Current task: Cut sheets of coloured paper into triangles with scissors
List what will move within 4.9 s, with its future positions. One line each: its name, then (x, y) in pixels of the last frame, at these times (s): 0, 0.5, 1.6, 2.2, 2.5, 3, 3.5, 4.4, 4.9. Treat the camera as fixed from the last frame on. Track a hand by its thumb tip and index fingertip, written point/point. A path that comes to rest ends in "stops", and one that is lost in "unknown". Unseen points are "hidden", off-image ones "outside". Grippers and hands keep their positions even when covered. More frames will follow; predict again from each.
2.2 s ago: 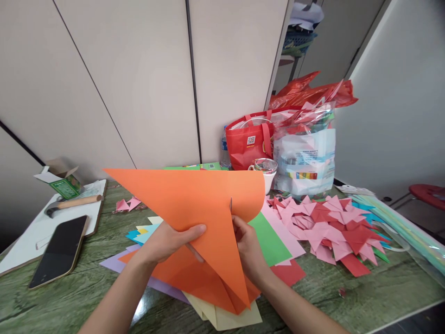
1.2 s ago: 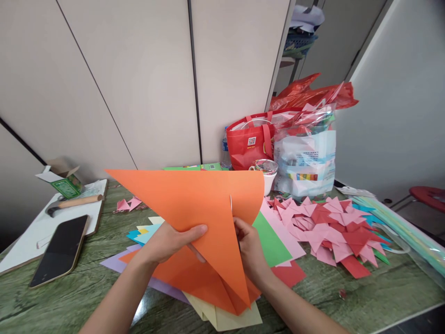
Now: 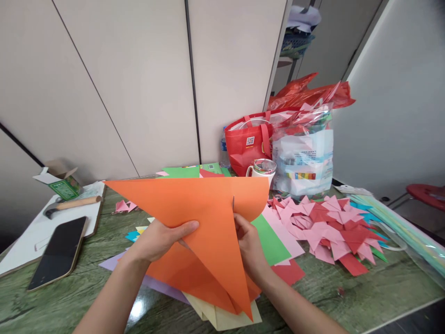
black-handled scissors: (234, 206) (234, 204) (237, 205) (237, 205) (238, 204) (238, 202) (242, 204) (243, 219) (242, 216)
left hand: (198, 222)/(199, 213) (198, 222)/(200, 214) (202, 228)/(203, 220) (202, 227)/(203, 219) (203, 228)/(205, 220) (203, 228)/(205, 220) (205, 231)/(208, 224) (205, 231)/(209, 223) (198, 225)/(201, 215)
right hand: (216, 231)/(218, 221) (216, 232)/(217, 224) (218, 230)/(221, 218) (221, 228)/(222, 219) (220, 230)/(222, 220) (220, 229)/(222, 219) (223, 226)/(225, 215) (226, 226)/(226, 219) (231, 215)/(230, 217)

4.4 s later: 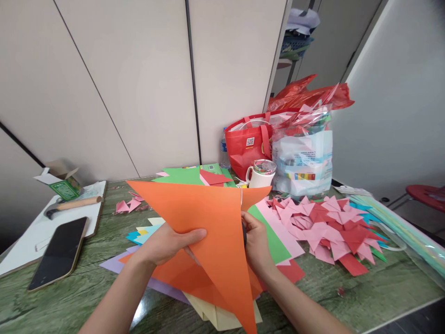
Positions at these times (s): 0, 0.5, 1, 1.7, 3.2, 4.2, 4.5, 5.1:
black-handled scissors: (243, 219) (243, 216) (223, 231) (235, 216) (253, 201) (257, 205) (229, 229) (216, 248)
orange paper sheet: (211, 224) (201, 220) (172, 200) (167, 184) stops
orange paper sheet: (186, 276) (186, 276) (186, 276) (186, 276) (225, 205) (219, 200) (182, 181) (200, 191)
left hand: (207, 232)/(210, 223) (199, 226)/(202, 215) (179, 207)/(170, 200) (185, 210)/(183, 200) (200, 213)/(204, 213) (217, 214)/(220, 207) (182, 191)/(182, 180) (205, 208)/(201, 189)
right hand: (227, 227)/(227, 219) (231, 215)/(231, 217) (223, 232)/(218, 220) (245, 221)/(236, 213) (240, 201)/(243, 193) (245, 201)/(247, 192) (215, 231)/(217, 220) (201, 261)/(202, 248)

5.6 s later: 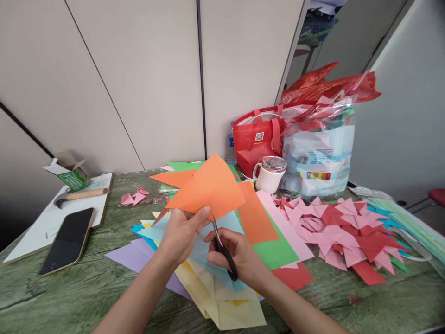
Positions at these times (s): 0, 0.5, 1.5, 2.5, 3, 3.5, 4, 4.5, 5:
orange paper sheet: (209, 190) (209, 189) (209, 189) (208, 187) (197, 183) (204, 186) stops
left hand: (213, 208)/(213, 198) (215, 209)/(211, 200) (217, 213)/(212, 203) (215, 212)/(211, 196) (211, 214)/(208, 206) (214, 219)/(213, 210) (214, 219)/(213, 213) (213, 220)/(212, 214) (208, 210)/(207, 203)
right hand: (206, 259)/(207, 245) (205, 260)/(207, 245) (207, 254)/(210, 246) (207, 250)/(211, 247) (207, 251)/(209, 246) (208, 253)/(211, 243) (208, 253)/(211, 246) stops

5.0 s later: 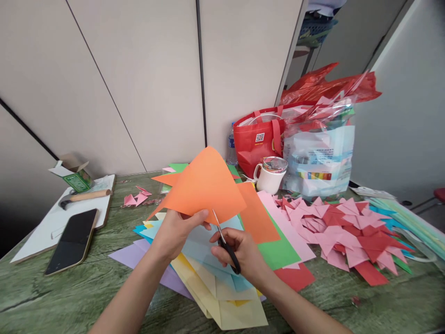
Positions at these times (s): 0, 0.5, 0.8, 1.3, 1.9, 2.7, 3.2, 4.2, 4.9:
black-handled scissors: (224, 241) (225, 242) (225, 242) (224, 241) (224, 241) (228, 242) (228, 242) (219, 248) (219, 253)
orange paper sheet: (204, 188) (208, 191) (207, 191) (208, 192) (204, 188) (204, 190) (205, 189) (179, 180) (193, 185)
left hand: (209, 210)/(208, 204) (216, 219)/(215, 216) (216, 218)/(217, 219) (215, 219)/(217, 221) (210, 211)/(209, 203) (216, 219)/(215, 222) (217, 219)/(215, 219) (193, 199)/(190, 190) (198, 210)/(199, 195)
right hand: (210, 249)/(212, 245) (208, 254)/(213, 238) (209, 254)/(213, 238) (209, 251)/(216, 242) (209, 250)/(217, 243) (210, 250)/(214, 244) (209, 249)/(214, 244) (207, 267)/(215, 248) (210, 273)/(202, 223)

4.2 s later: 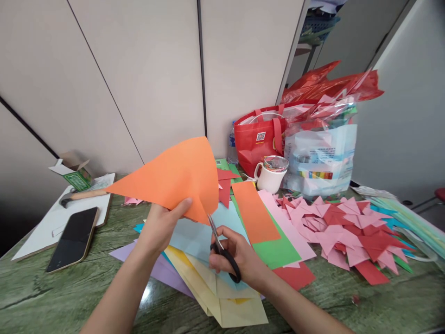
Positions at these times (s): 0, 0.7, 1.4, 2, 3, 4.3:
black-handled scissors: (220, 247) (220, 251) (234, 243) (235, 246) (235, 248) (235, 244)
orange paper sheet: (179, 178) (194, 183) (209, 189) (208, 190) (202, 189) (196, 187)
left hand: (193, 197)/(191, 189) (198, 209)/(200, 193) (218, 216)/(216, 204) (217, 214)/(217, 207) (217, 216)/(215, 220) (213, 214)/(211, 206)
right hand: (207, 266)/(216, 246) (211, 271)/(203, 222) (213, 253)/(214, 235) (213, 248)/(217, 237) (211, 249)/(219, 240) (215, 241)/(217, 231)

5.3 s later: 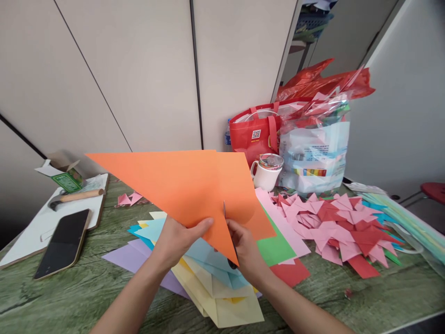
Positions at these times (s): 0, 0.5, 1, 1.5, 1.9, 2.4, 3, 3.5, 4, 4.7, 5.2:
black-handled scissors: (227, 223) (226, 215) (225, 213) (226, 213) (226, 207) (230, 210) (230, 207) (229, 207) (228, 205) (232, 206) (233, 207)
orange paper sheet: (193, 188) (194, 190) (194, 189) (194, 189) (184, 186) (194, 192) (194, 191) (195, 191) (198, 195) (199, 199) (200, 200)
left hand: (211, 217)/(207, 205) (213, 218)/(211, 215) (212, 218)/(210, 213) (206, 210)/(205, 202) (201, 209)/(196, 197) (207, 215)/(204, 203) (207, 215)/(203, 204) (207, 215)/(203, 203) (197, 204)/(194, 190) (201, 210)/(198, 191) (202, 211)/(199, 195)
right hand: (211, 240)/(212, 233) (212, 241)/(213, 235) (214, 241)/(215, 237) (213, 241)/(212, 236) (210, 245)/(214, 233) (213, 242)/(215, 222) (213, 241)/(216, 226) (213, 239)/(214, 227) (213, 240)/(214, 228) (215, 233)/(216, 218) (214, 237)/(217, 221)

